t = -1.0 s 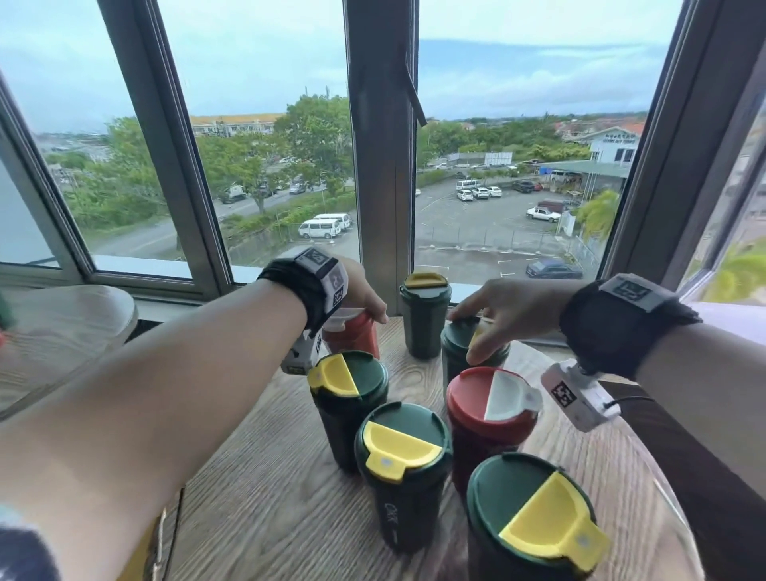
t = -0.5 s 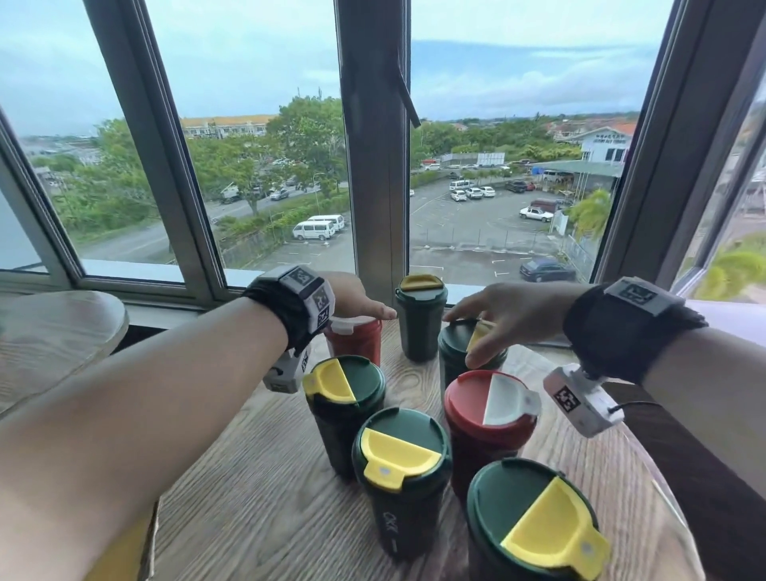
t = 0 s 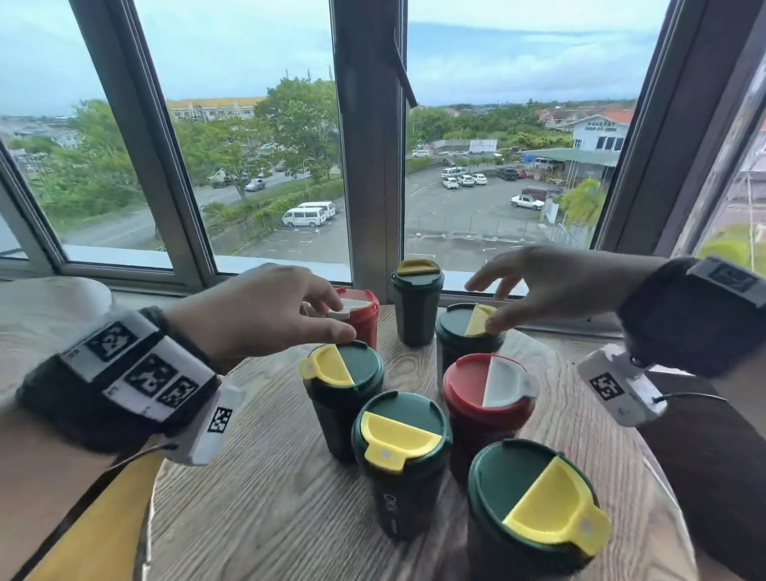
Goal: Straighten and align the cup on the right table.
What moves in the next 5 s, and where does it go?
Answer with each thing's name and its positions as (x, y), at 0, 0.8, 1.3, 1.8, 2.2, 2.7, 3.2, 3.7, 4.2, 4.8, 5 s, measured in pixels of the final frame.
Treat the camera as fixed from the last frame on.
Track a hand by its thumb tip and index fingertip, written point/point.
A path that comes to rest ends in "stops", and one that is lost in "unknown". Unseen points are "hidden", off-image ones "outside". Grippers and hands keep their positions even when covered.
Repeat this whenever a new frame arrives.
green cup with yellow lid flap: (402, 467) (406, 459) (398, 485) (379, 493) (378, 499) (378, 499) (378, 499) (378, 499) (378, 499) (382, 488) (382, 482)
green cup with yellow lid flap: (527, 527) (519, 521) (517, 522) (483, 503) (488, 505) (488, 505) (488, 505) (488, 505) (488, 505) (482, 494) (480, 486)
green cup with yellow lid flap: (343, 399) (343, 399) (343, 399) (343, 399) (343, 399) (347, 395) (373, 390) stops
red cup with white lid flap: (485, 416) (485, 416) (485, 416) (485, 416) (485, 416) (481, 398) (458, 394) (456, 395) (458, 386) stops
left hand: (356, 332)/(345, 313) (456, 504)/(402, 457) (416, 557)/(374, 495) (382, 556)/(349, 503) (351, 391)/(339, 367) (368, 398)/(340, 362) (380, 402)/(383, 350) (392, 402)/(385, 348) (380, 484)/(364, 412) (402, 548)/(377, 417) (403, 540)/(379, 411)
right hand: (484, 330)/(463, 294) outside/(510, 478) outside/(496, 483) outside/(461, 475) (506, 415)/(501, 369) (479, 409)/(509, 380) (457, 406)/(472, 369) (457, 403)/(472, 366) (500, 492)/(482, 410) (501, 575)/(476, 433) (501, 570)/(472, 422)

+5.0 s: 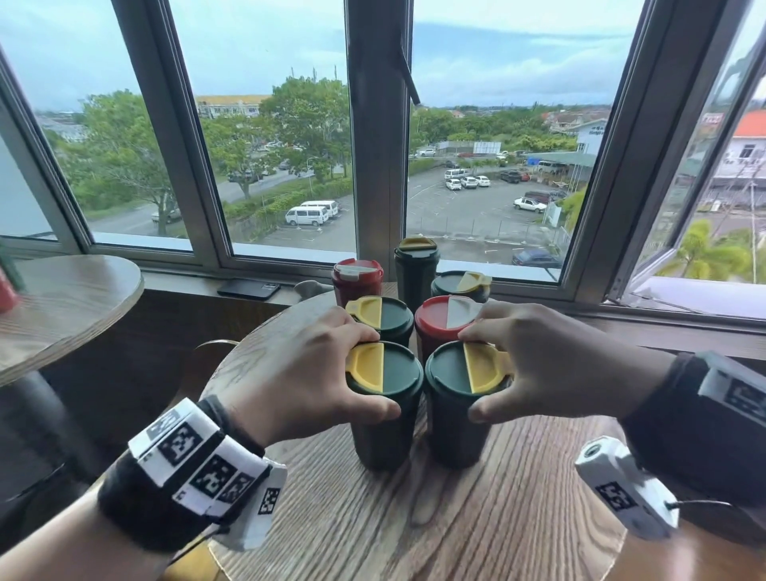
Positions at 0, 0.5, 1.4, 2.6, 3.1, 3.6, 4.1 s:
red cup with white lid flap: (358, 283) (358, 283) (361, 284) (378, 290) (383, 290) stops
green cup with yellow lid flap: (460, 289) (460, 289) (459, 291) (442, 294) (439, 294) (437, 284) (437, 284)
left hand: (401, 414)/(384, 337) (398, 401)/(381, 325) (378, 275)/(347, 276) (360, 269)/(359, 280) (368, 268)/(371, 278) (368, 271)/(366, 258) (378, 324)/(377, 301)
right hand: (469, 426)/(456, 347) (459, 411)/(451, 342) (469, 297)/(459, 275) (460, 273)/(465, 284) (457, 272)/(460, 283) (457, 280)/(455, 269) (474, 326)/(453, 300)

